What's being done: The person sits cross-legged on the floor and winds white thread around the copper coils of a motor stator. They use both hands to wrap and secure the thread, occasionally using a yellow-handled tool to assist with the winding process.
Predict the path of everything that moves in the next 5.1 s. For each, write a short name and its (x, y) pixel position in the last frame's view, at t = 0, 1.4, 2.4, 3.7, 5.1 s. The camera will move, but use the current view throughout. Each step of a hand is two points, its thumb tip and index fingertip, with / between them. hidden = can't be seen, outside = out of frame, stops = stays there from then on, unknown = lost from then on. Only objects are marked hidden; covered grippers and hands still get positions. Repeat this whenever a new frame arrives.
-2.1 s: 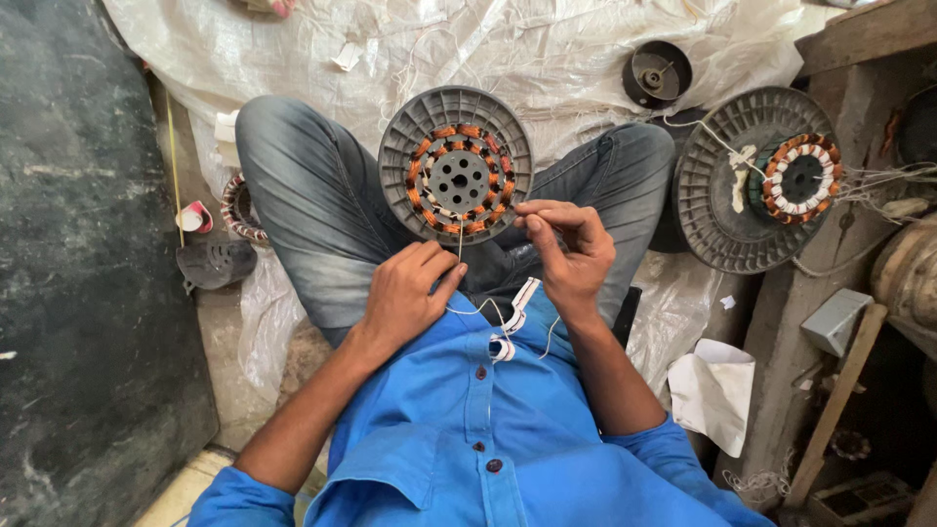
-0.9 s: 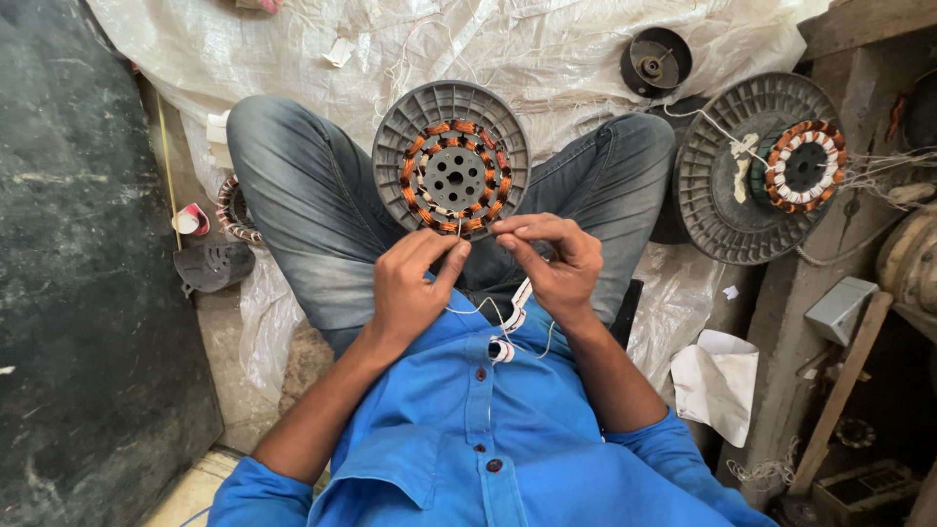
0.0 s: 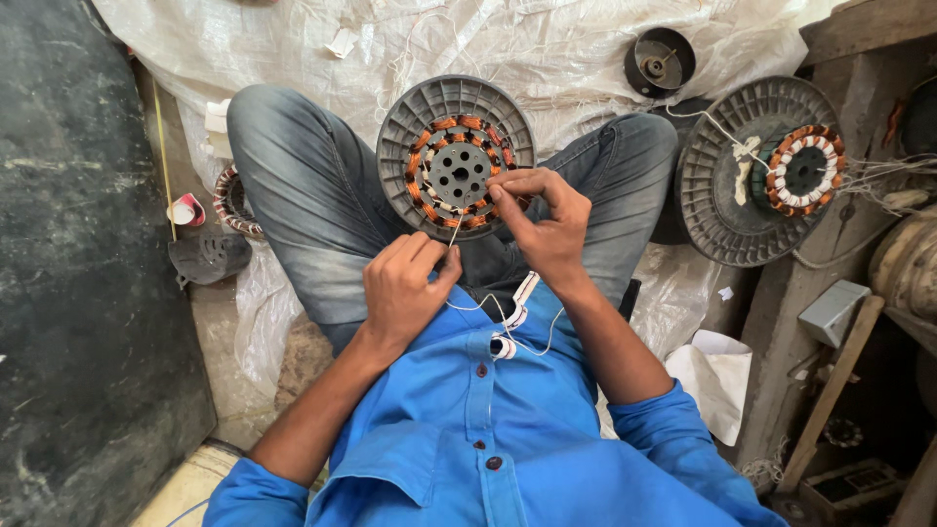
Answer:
white thread: (483, 300) (479, 295) (451, 236) (455, 236) (568, 234)
thin needle-like threading tool: (479, 199) (467, 201) (460, 311) (502, 212) hidden
left hand: (455, 252)/(443, 255) (467, 239)/(469, 221) (460, 259)/(468, 259) (461, 257)/(469, 258) (451, 258)/(472, 271)
right hand: (498, 190)/(504, 190) (467, 177)/(472, 167) (486, 340)/(468, 334) (523, 236)/(514, 226) unknown

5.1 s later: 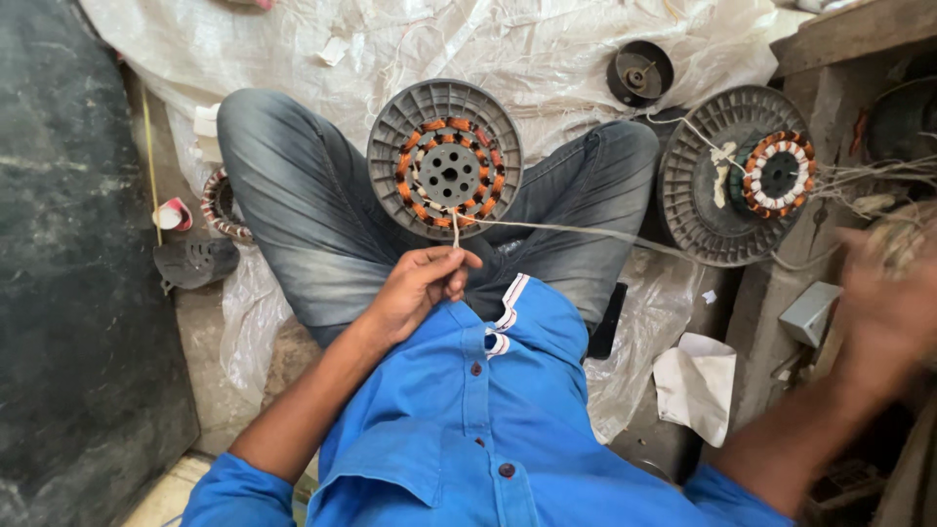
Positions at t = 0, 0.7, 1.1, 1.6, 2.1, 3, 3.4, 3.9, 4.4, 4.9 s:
white thread: (571, 228) (594, 246) (594, 240) (573, 248) (584, 251) (493, 217) (493, 219) (505, 224) (530, 235) (553, 265)
left hand: (456, 252)/(476, 265) (453, 197)/(475, 219) (443, 196)/(438, 182) (455, 223)/(454, 202) (456, 223)/(451, 206) (455, 219)/(456, 202) (459, 222)/(462, 197) (461, 232)/(459, 196) stops

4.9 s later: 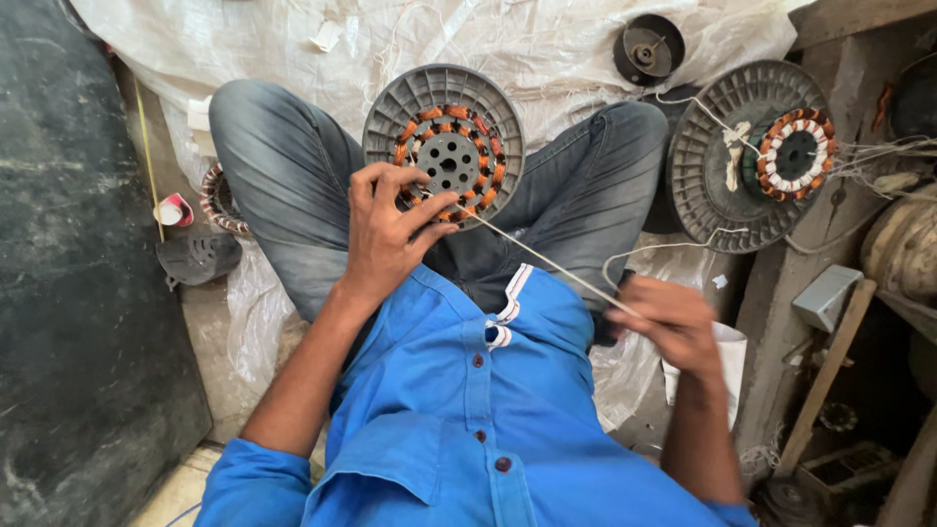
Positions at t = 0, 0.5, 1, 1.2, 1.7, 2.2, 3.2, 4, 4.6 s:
white thread: (549, 263) (493, 235) (583, 291) (575, 289) (582, 290) (584, 251) (421, 228) (421, 228) (368, 235)
motor stator with copper coils: (448, 164) (454, 166) (470, 164) stops
thin needle-like threading tool: hidden hidden hidden hidden hidden hidden (473, 265) (503, 212) (482, 244)
left hand: (451, 230)/(450, 198) (455, 230)/(456, 200) (448, 229)/(458, 198) (448, 227)/(458, 198) (456, 241)/(464, 216) (474, 299)/(471, 283) (424, 261)/(408, 218) (507, 277)/(498, 256) (470, 247)/(461, 242)
right hand: (612, 318)/(601, 304) (483, 250)/(494, 225) (462, 254)/(453, 241) (456, 255)/(448, 243) (464, 278)/(457, 264) (695, 229)/(685, 222) (532, 271)/(536, 256) (517, 227)/(507, 213) (497, 255)/(500, 241)

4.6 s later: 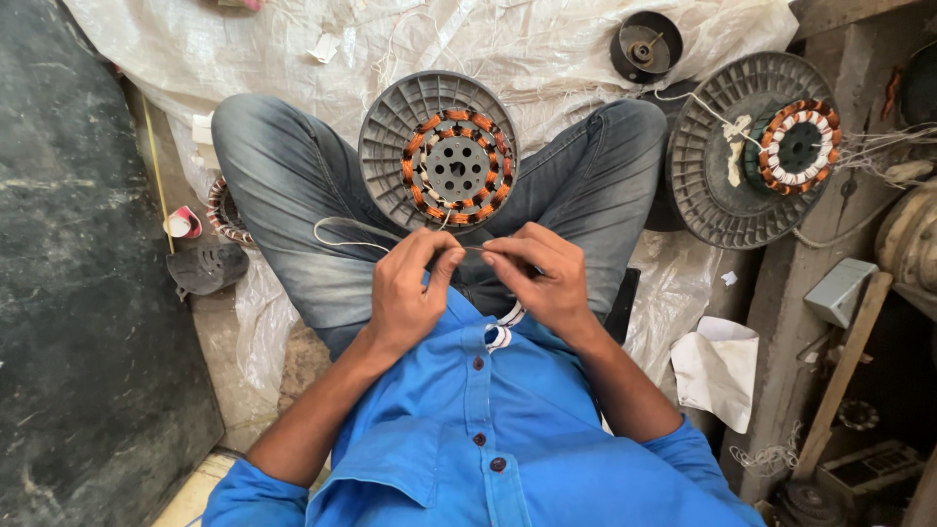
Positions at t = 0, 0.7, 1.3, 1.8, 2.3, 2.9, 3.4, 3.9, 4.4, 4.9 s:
white thread: (359, 243) (474, 240) (466, 242) (459, 244) (469, 244) (443, 271) (432, 233) (562, 228) (448, 231) (465, 231)
thin needle-like threading tool: (473, 249) (484, 204) (464, 195) (453, 207) (457, 214) (461, 252) (517, 240) hidden hidden hidden
left hand: (461, 252)/(451, 247) (452, 236)/(432, 231) (445, 240)/(437, 237) (436, 231)/(426, 229) (450, 232)/(447, 220) (484, 321)/(487, 310) (447, 281)/(463, 282) (440, 273)/(455, 260) (446, 257)/(463, 246) (439, 250)/(454, 237)
right hand: (488, 259)/(490, 245) (499, 208)/(507, 205) (476, 192)/(482, 189) (463, 187)/(471, 176) (470, 203)/(476, 175) (482, 281)/(472, 264) (596, 236)/(578, 235) (836, 205)/(835, 201) (461, 256)/(474, 234) (487, 260)/(482, 262)

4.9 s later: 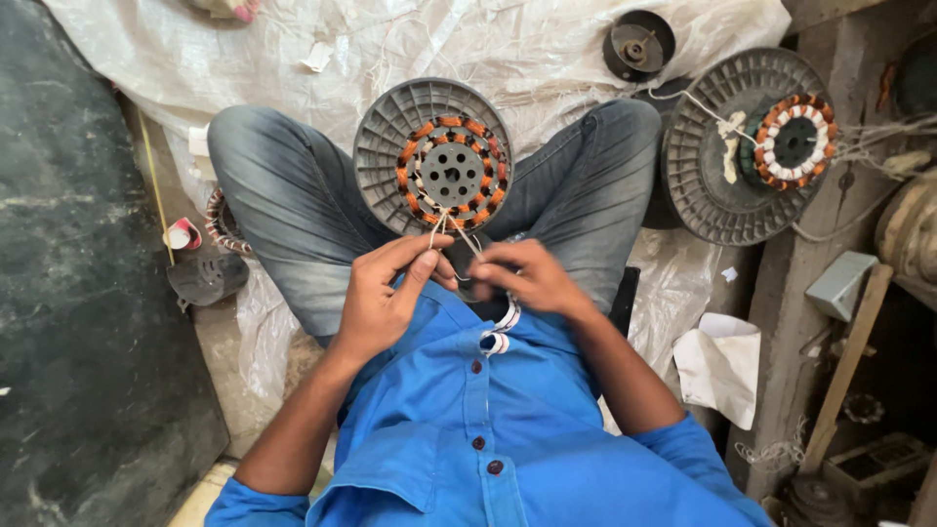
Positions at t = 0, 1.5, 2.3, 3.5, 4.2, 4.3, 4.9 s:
white thread: (461, 234) (570, 207) (553, 204) (562, 197) (579, 211) (578, 216) (565, 238)
left hand: (435, 254)/(450, 240) (435, 211)/(428, 188) (446, 239)/(439, 212) (448, 242)/(444, 210) (445, 243)/(441, 212) (445, 244)/(441, 213) (434, 247)/(436, 216)
right hand: (485, 263)/(479, 264) (459, 244)/(462, 232) (457, 244)/(461, 235) (463, 192)/(480, 167) (713, 207)/(713, 204) (687, 216)/(693, 208) (481, 273)/(471, 262)

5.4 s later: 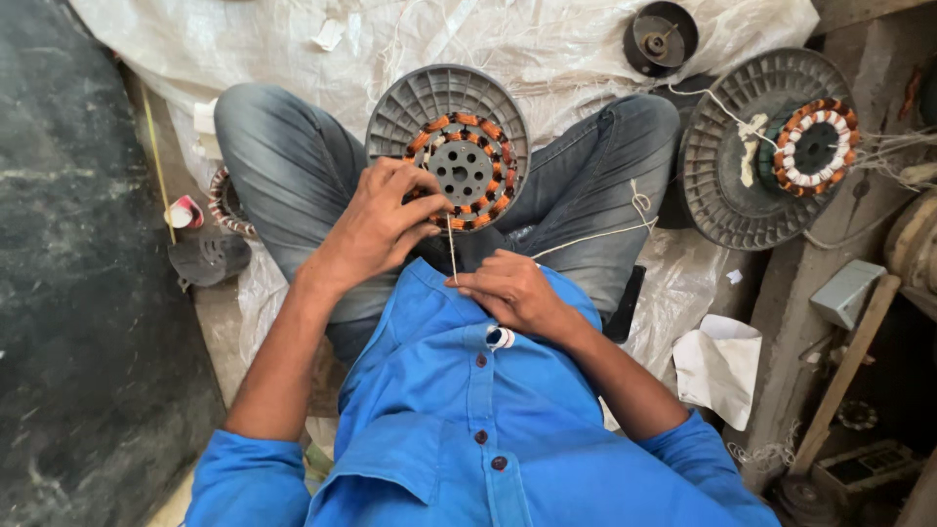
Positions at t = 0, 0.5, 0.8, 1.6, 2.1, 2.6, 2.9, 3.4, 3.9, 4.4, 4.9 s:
white thread: (571, 243) (562, 243) (562, 243) (562, 243) (562, 243) (558, 236) (566, 239) (547, 246) (538, 255) (527, 270) (552, 265)
black phone: (625, 305) (625, 305) (608, 334) (617, 400) hidden hidden hidden hidden hidden hidden hidden
left hand: (433, 236)/(443, 206) (436, 231)/(444, 204) (436, 230)/(444, 202) (435, 233)/(443, 206) (436, 234)/(442, 205) (437, 235)/(443, 207) (437, 235)/(442, 207) (442, 236)/(446, 207) (444, 238)/(451, 208) (478, 307)/(481, 292) (476, 295)/(475, 284)
right hand: (460, 296)/(447, 283) (635, 248)/(635, 242) (613, 295)/(616, 280) (595, 378)/(587, 356) (616, 311)/(619, 306) (448, 279)/(452, 249) (492, 268)/(492, 255) (472, 288)/(463, 278) (467, 319)/(480, 315) (597, 248)/(584, 233) (681, 214)/(654, 215)

